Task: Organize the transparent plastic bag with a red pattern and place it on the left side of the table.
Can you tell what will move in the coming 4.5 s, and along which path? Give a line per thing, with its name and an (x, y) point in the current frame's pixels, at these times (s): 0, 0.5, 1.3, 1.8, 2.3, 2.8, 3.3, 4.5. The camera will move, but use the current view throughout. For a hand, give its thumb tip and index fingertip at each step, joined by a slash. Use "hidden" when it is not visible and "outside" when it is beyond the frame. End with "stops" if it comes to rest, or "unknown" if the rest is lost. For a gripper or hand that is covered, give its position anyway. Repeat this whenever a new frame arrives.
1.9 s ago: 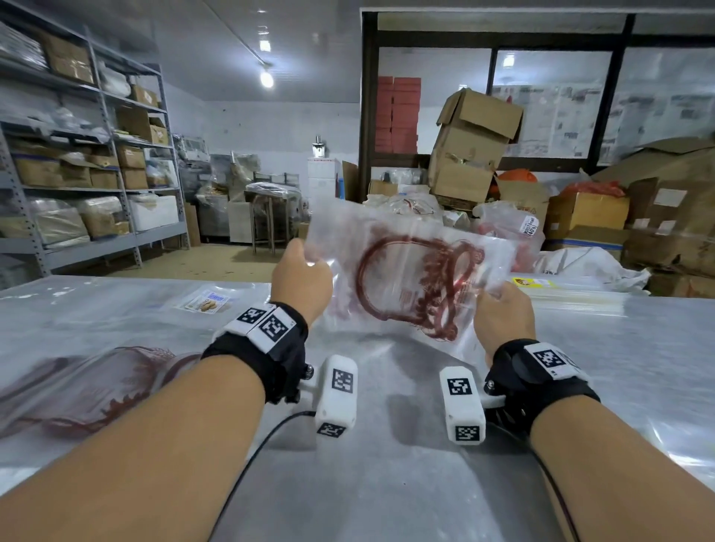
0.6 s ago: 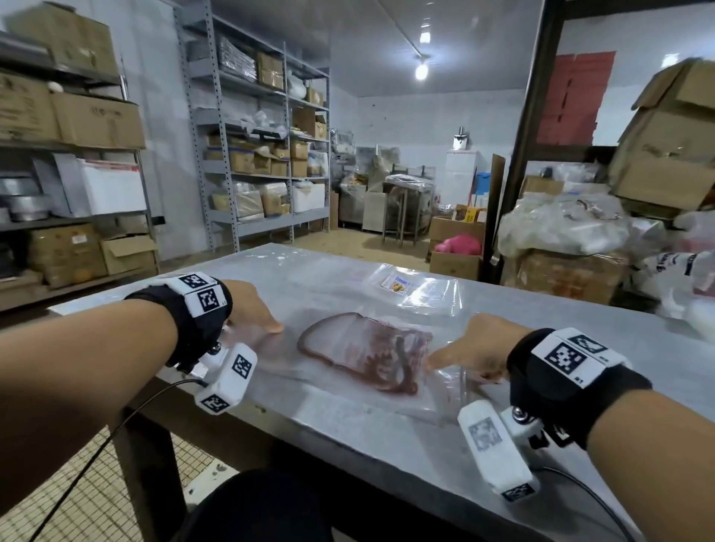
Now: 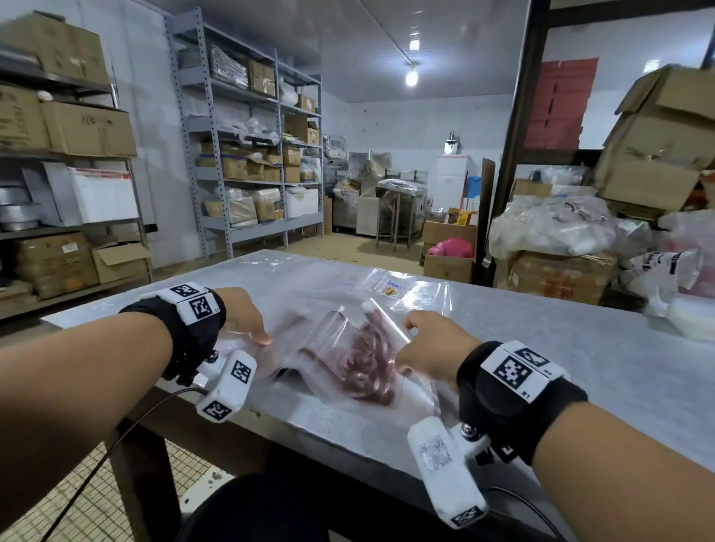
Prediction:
clear bags with red pattern: (341, 355) (409, 308) (667, 277) (646, 296) (658, 298) (657, 299) (652, 300) (643, 300)
pile of clear bags with red pattern: (333, 358) (391, 311) (599, 280) (589, 299) stops
left hand: (270, 337)/(246, 317) (320, 301)/(316, 295) (530, 273)/(524, 267) (503, 284)/(500, 271) (506, 280)/(498, 264) (507, 275)/(496, 270) (492, 277)/(490, 274) (498, 291)/(493, 282)
right hand: (403, 358)/(401, 340) (476, 319)/(477, 323) outside/(714, 302) outside outside outside outside outside

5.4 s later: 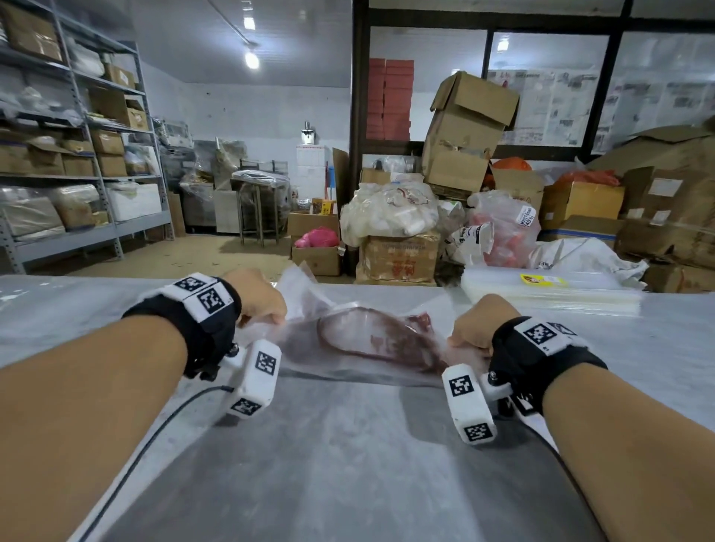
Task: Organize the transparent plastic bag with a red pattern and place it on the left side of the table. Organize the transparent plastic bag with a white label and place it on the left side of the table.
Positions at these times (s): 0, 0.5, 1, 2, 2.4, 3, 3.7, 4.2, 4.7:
clear bags with red pattern: (366, 335) (367, 303) (370, 299) hidden hidden (371, 307) stops
pile of clear bags with red pattern: (360, 339) (364, 307) (367, 303) hidden hidden hidden hidden hidden hidden
clear bags with white labels: (178, 307) (178, 307) (178, 307) (178, 307) (156, 319) (83, 370) (137, 396) (133, 382) (122, 386)
left hand: (280, 322)/(269, 319) (305, 298)/(291, 295) (307, 297)/(291, 290) (69, 296)/(25, 307) (76, 307)/(31, 327) (68, 352)/(15, 334) (57, 364)/(53, 380) (54, 352)/(58, 360) (45, 366)/(60, 343)
right hand: (453, 339)/(462, 330) (438, 306)/(449, 306) (440, 304)/(450, 296) (206, 272)/(221, 284) (174, 302)/(211, 315) (136, 375)/(174, 380) (195, 360)/(214, 364) (193, 351)/(204, 334) (203, 323)/(200, 331)

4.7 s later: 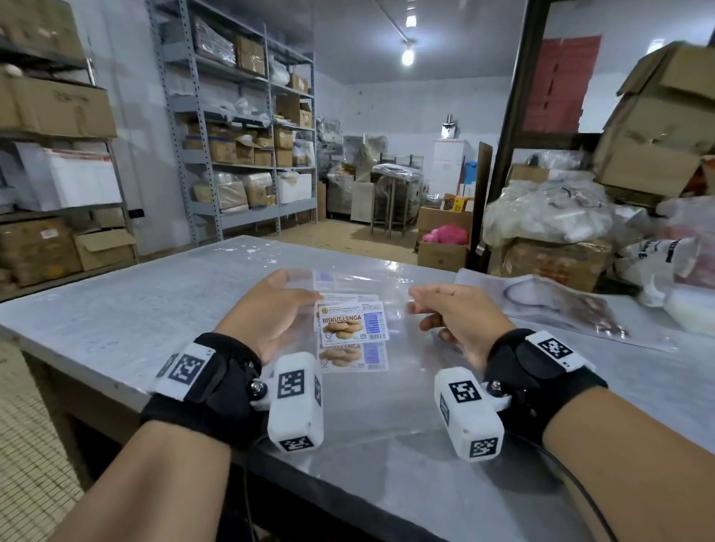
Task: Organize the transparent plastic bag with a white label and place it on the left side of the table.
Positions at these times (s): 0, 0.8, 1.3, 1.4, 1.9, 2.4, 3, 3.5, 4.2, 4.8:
clear bags with white labels: (353, 326) (355, 326) (355, 325) (356, 322) (357, 318) (351, 325) (356, 322) (363, 321) (368, 314) (362, 312)
left hand: (316, 299)/(323, 285) (306, 297)/(317, 295) (310, 294)/(315, 295) (309, 293)/(314, 293) (314, 290)/(314, 297) (303, 293)/(322, 290) (317, 291)/(280, 285) (318, 295)/(308, 286) (324, 295)/(309, 281) (304, 260)/(322, 275)
right hand: (415, 291)/(409, 297) (408, 317)/(411, 318) (408, 314)/(412, 308) (406, 314)/(412, 305) (403, 316)/(407, 296) (404, 320)/(408, 305) (407, 310)/(415, 289) (417, 297)/(426, 269) (408, 293)/(422, 261) (395, 301)/(385, 287)

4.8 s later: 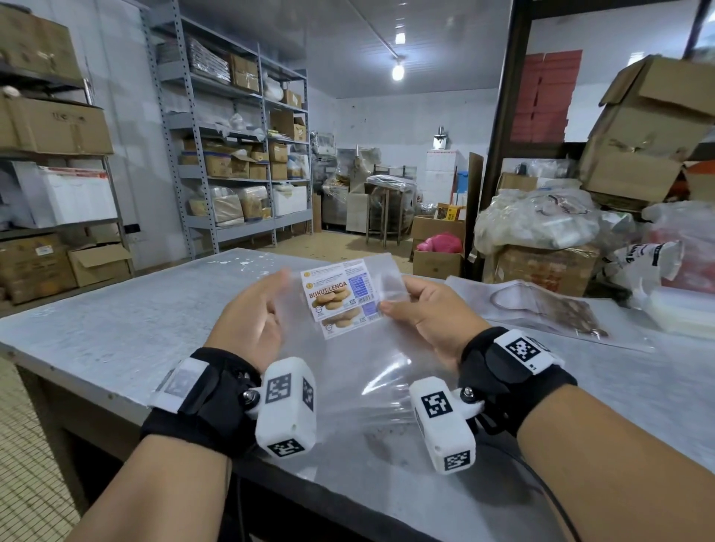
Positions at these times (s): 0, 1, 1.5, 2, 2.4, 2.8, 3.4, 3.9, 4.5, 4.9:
clear bags with white labels: (349, 318) (386, 272) (503, 302) (510, 325) (521, 338) (521, 340) (520, 341) (509, 337) stops
left hand: (292, 270)/(310, 284) (299, 261)/(306, 256) (403, 310)/(384, 314) (401, 324)/(399, 297) (417, 322)/(400, 282) (424, 309)/(412, 276) (421, 306)/(427, 286) (413, 301)/(410, 279) (416, 300)/(389, 274) (411, 300)/(405, 283)
right hand: (379, 307)/(370, 295) (465, 286)/(460, 276) (612, 316)/(610, 308) (616, 330)/(636, 309) (655, 322)/(672, 312) (638, 310)/(674, 304) (632, 316)/(657, 325) (624, 312)/(634, 304) (630, 322)/(630, 316) (629, 315)/(632, 315)

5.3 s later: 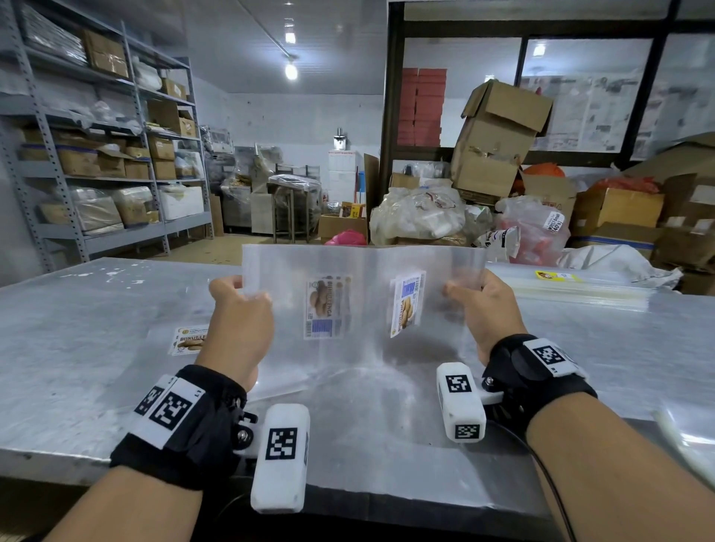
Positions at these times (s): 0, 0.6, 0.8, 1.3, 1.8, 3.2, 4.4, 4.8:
clear bags with white labels: (363, 307) (366, 308) (365, 300) (369, 307) (405, 304) hidden (443, 343) (443, 343)
left hand: (258, 302)/(261, 289) (264, 303)/(274, 287) (262, 300)/(267, 281) (270, 313)/(281, 295) (307, 297)/(309, 294) (196, 271)/(195, 278) (175, 320)/(159, 314) (185, 302)/(191, 311)
right hand: (447, 287)/(447, 275) (444, 284)/(448, 278) (447, 282)/(452, 276) (447, 291)/(452, 283) (500, 303)/(502, 303) (327, 288)/(329, 286) (279, 313)/(283, 296) (283, 309)/(284, 293)

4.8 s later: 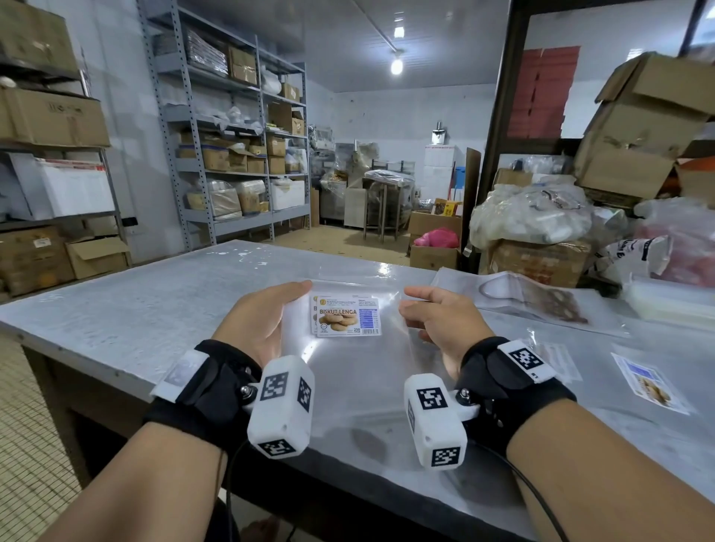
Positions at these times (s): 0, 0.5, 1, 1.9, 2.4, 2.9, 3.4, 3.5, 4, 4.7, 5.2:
clear bags with white labels: (349, 333) (351, 326) (335, 277) (346, 288) (336, 295) (337, 296) (337, 296) (338, 294) (347, 296) stops
left hand: (314, 287)/(317, 296) (319, 279)/(300, 276) (281, 260)/(297, 262) (259, 281)/(252, 273) (242, 293)/(236, 272) (238, 281)/(219, 254) (255, 267)/(213, 199) (259, 263)/(220, 183) (295, 271)/(290, 251) (285, 275)/(266, 244) (274, 285)/(273, 270)
right hand: (402, 306)/(403, 289) (401, 308)/(403, 294) (400, 273)/(398, 285) (435, 286)/(436, 278) (435, 273)/(434, 269) (434, 268)/(437, 257) (426, 276)/(432, 268) (429, 282)/(432, 271) (437, 287)/(435, 279) (445, 291)/(440, 280) (438, 275)/(441, 266)

